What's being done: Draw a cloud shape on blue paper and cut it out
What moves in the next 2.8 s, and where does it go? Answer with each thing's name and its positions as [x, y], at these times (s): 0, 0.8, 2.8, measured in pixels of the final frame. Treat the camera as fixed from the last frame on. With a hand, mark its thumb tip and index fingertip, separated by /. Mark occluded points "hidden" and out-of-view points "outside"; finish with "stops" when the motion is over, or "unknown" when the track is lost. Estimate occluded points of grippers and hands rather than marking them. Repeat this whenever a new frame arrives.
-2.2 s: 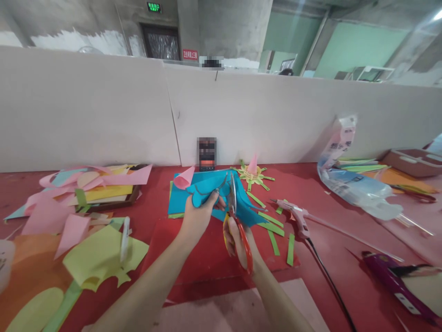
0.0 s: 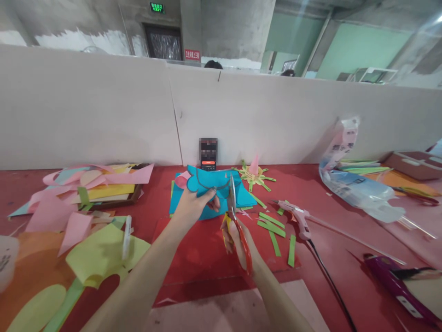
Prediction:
blue paper cloud shape: [209, 183] [209, 182] [231, 196]
left hand: [219, 189]/[217, 191] [217, 188]/[217, 190] [232, 203]/[230, 204]
right hand: [230, 221]/[225, 231] [228, 222]/[228, 234] [238, 214]/[237, 229]

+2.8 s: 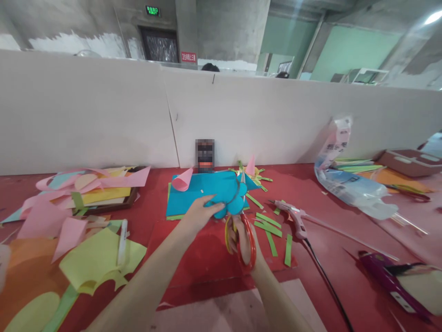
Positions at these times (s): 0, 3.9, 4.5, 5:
scissors with red and yellow handles: [238, 218] [234, 242] [233, 236] [233, 236]
blue paper cloud shape: [227, 197] [225, 213] [220, 217] [220, 221]
left hand: [227, 204]/[226, 205] [214, 194]/[212, 200] stops
right hand: [234, 215]/[233, 230] [218, 229]/[224, 240] [221, 228]/[222, 240] [225, 228]/[226, 241]

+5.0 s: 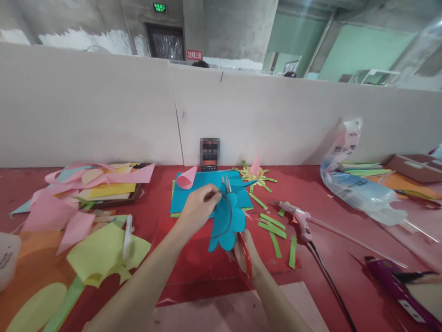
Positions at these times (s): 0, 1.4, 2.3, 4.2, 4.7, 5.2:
scissors with red and yellow handles: [239, 236] hidden [234, 222] hidden [237, 223] [253, 218]
blue paper cloud shape: [226, 220] [217, 225] [211, 222] [196, 222] stops
left hand: [220, 194]/[219, 201] [220, 194]/[220, 200] [218, 193]/[219, 199] [206, 197]/[210, 203] stops

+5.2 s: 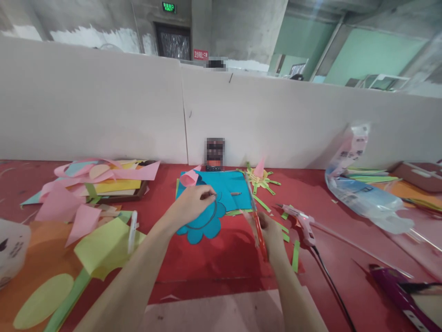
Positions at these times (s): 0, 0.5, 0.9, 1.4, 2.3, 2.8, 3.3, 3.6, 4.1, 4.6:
scissors with red and yellow handles: [257, 219] [247, 213] stops
blue paper cloud shape: [204, 221] [216, 226] [208, 227] [210, 212] [209, 205] stops
left hand: [214, 197]/[216, 202] [221, 198]/[222, 202] [204, 207]/[204, 210] [206, 206]/[202, 214] [206, 205]/[208, 219] [211, 208]/[212, 220] [211, 208]/[215, 227] stops
right hand: [248, 217]/[255, 227] [256, 214]/[253, 216] [218, 228]/[213, 229] [223, 209]/[224, 220] [236, 204]/[227, 210] [224, 211]/[223, 216] [226, 210]/[222, 213] [225, 211]/[223, 210] [225, 212]/[223, 211] [230, 208]/[225, 211]

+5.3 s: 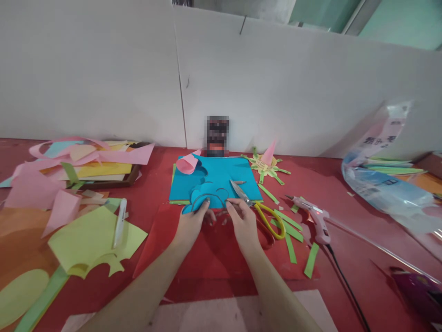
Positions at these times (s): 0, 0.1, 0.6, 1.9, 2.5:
left hand: [211, 199]/[215, 220] [211, 199]/[215, 220] [211, 199]/[215, 220] [208, 196]/[210, 217] [189, 190]/[207, 209]
right hand: [228, 203]/[226, 202] [228, 203]/[226, 203] [230, 201]/[227, 205] [237, 198]/[233, 203] [232, 199]/[230, 200]

